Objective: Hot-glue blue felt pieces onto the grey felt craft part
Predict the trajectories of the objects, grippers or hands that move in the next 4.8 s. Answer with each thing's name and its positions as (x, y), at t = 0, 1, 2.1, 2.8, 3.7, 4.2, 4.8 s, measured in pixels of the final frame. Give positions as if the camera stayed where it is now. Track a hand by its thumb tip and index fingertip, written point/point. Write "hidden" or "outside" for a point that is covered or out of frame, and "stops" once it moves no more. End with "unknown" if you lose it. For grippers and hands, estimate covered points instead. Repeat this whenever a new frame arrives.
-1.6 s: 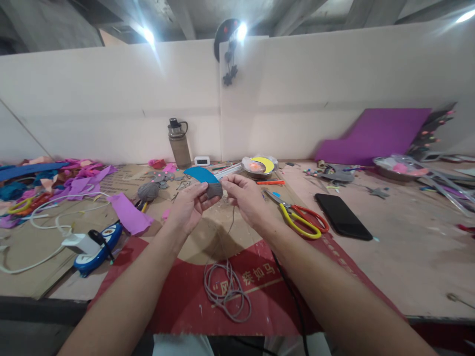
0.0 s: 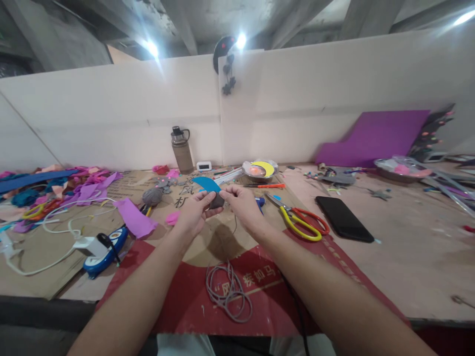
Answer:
right hand: (220, 191)/(222, 196) (227, 184)/(226, 186) (225, 183)/(225, 189) (232, 181)/(232, 178) (224, 187)/(227, 192) (224, 188)/(223, 191) (228, 183)/(229, 193)

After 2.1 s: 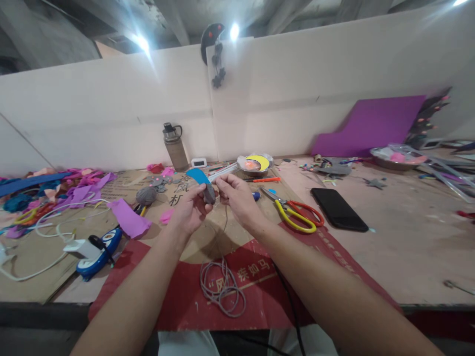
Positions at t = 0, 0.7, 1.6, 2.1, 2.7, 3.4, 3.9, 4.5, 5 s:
blue felt crescent with grey wrapped end: (202, 180) (194, 180) (201, 181) (201, 179) (200, 181) (195, 180) (180, 175) stops
blue hot glue gun: (256, 196) (256, 196) (256, 196) (256, 196) (256, 196) (256, 196) (243, 200) (250, 182) (236, 182)
left hand: (206, 185)/(209, 186) (203, 183)/(201, 186) (207, 187)/(205, 189) (207, 184)/(205, 186) (212, 186)/(208, 188) (205, 183)/(202, 184) (193, 179)/(190, 180) stops
right hand: (216, 179)/(216, 185) (223, 177)/(223, 174) (216, 184)/(219, 189) (215, 185)/(214, 188) (219, 180)/(221, 190) (215, 182)/(215, 191) (248, 195)/(250, 201) (248, 199)/(247, 194) (231, 197)/(227, 197)

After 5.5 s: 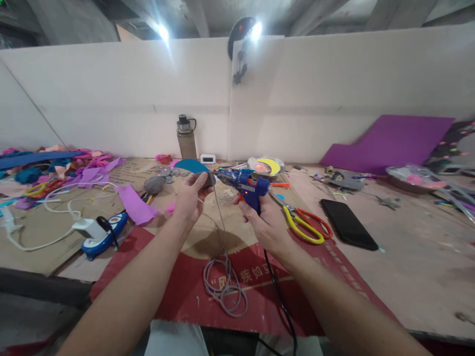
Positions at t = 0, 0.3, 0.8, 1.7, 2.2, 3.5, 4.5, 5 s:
blue felt crescent with grey wrapped end: (195, 168) (195, 168) (196, 169) (189, 168) (199, 169) (214, 175) (231, 176) (238, 174)
blue hot glue gun: (248, 184) (248, 184) (248, 184) (263, 95) hidden (238, 203) stops
left hand: (208, 172)/(204, 174) (209, 173)/(204, 175) (209, 173)/(205, 176) (200, 169)/(196, 171) (212, 175)/(209, 176) (224, 181)/(220, 182) (229, 184)/(230, 185) (231, 186)/(231, 185)
right hand: (240, 200)/(238, 194) (240, 199)/(238, 194) (241, 200)/(239, 194) (260, 115)/(262, 117) unknown

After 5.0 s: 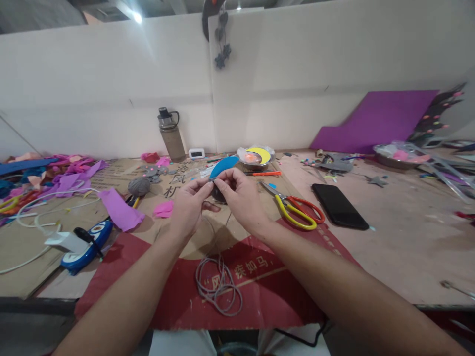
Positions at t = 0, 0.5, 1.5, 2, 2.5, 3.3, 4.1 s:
blue felt crescent with grey wrapped end: (222, 169) (222, 171) (179, 153) (179, 152) (203, 164) (209, 165) (208, 164)
blue hot glue gun: (225, 200) (225, 200) (225, 200) (238, 199) (244, 171) (237, 178) (238, 178)
grey yarn cord: (217, 283) (218, 284) (219, 278) (217, 270) (217, 276) stops
left hand: (216, 183)/(216, 181) (215, 183)/(213, 181) (169, 163)/(169, 165) (170, 164)/(171, 166) (192, 170)/(193, 173) (199, 174)/(199, 174) (196, 173)/(197, 175)
right hand: (217, 180)/(218, 184) (217, 180)/(219, 184) (190, 231)/(191, 240) (244, 208)/(248, 206) (236, 190)/(236, 184) (232, 194)/(232, 190) (232, 194)/(231, 187)

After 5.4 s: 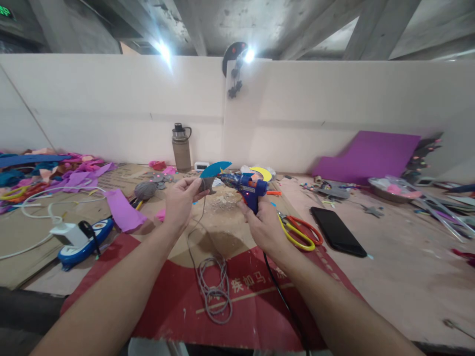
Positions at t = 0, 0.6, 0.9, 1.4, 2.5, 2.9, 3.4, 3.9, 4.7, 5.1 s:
blue felt crescent with grey wrapped end: (212, 172) (210, 171) (216, 176) (219, 174) (219, 177) (221, 179) (222, 178) (222, 179) stops
blue hot glue gun: (249, 186) (252, 187) (246, 203) (256, 215) (256, 215) (256, 215) hidden hidden hidden hidden
left hand: (203, 178)/(202, 181) (201, 177)/(198, 180) (206, 180)/(205, 181) (208, 183)/(208, 179) (208, 182)/(204, 182) (209, 183)/(205, 184) (210, 184)/(205, 186) (209, 186)/(210, 185) (218, 187)/(217, 190) (220, 187)/(218, 192)
right hand: (241, 201)/(240, 195) (242, 201)/(243, 197) (244, 208)/(251, 210) (209, 191)/(218, 185) (220, 186)/(220, 190) (226, 183)/(227, 187) (229, 182)/(228, 187) (226, 182)/(228, 191) (222, 187)/(226, 197) (221, 188)/(228, 196)

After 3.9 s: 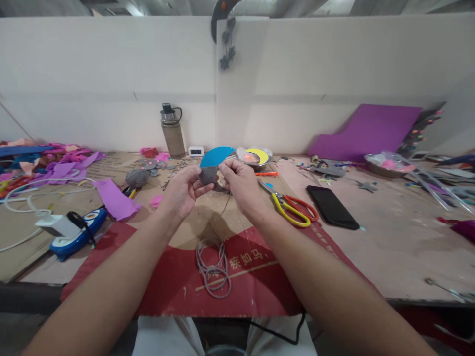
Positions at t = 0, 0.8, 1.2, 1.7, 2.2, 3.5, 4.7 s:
left hand: (201, 169)/(202, 168) (211, 169)/(210, 173) (213, 169)/(211, 175) (208, 171)/(208, 172) (213, 171)/(212, 169) (209, 170)/(207, 166) (200, 159)/(215, 172)
right hand: (218, 163)/(221, 173) (215, 169)/(220, 179) (214, 170)/(222, 178) (216, 169)/(225, 176) (220, 165)/(229, 174) (222, 165)/(230, 173) (217, 177)/(216, 180)

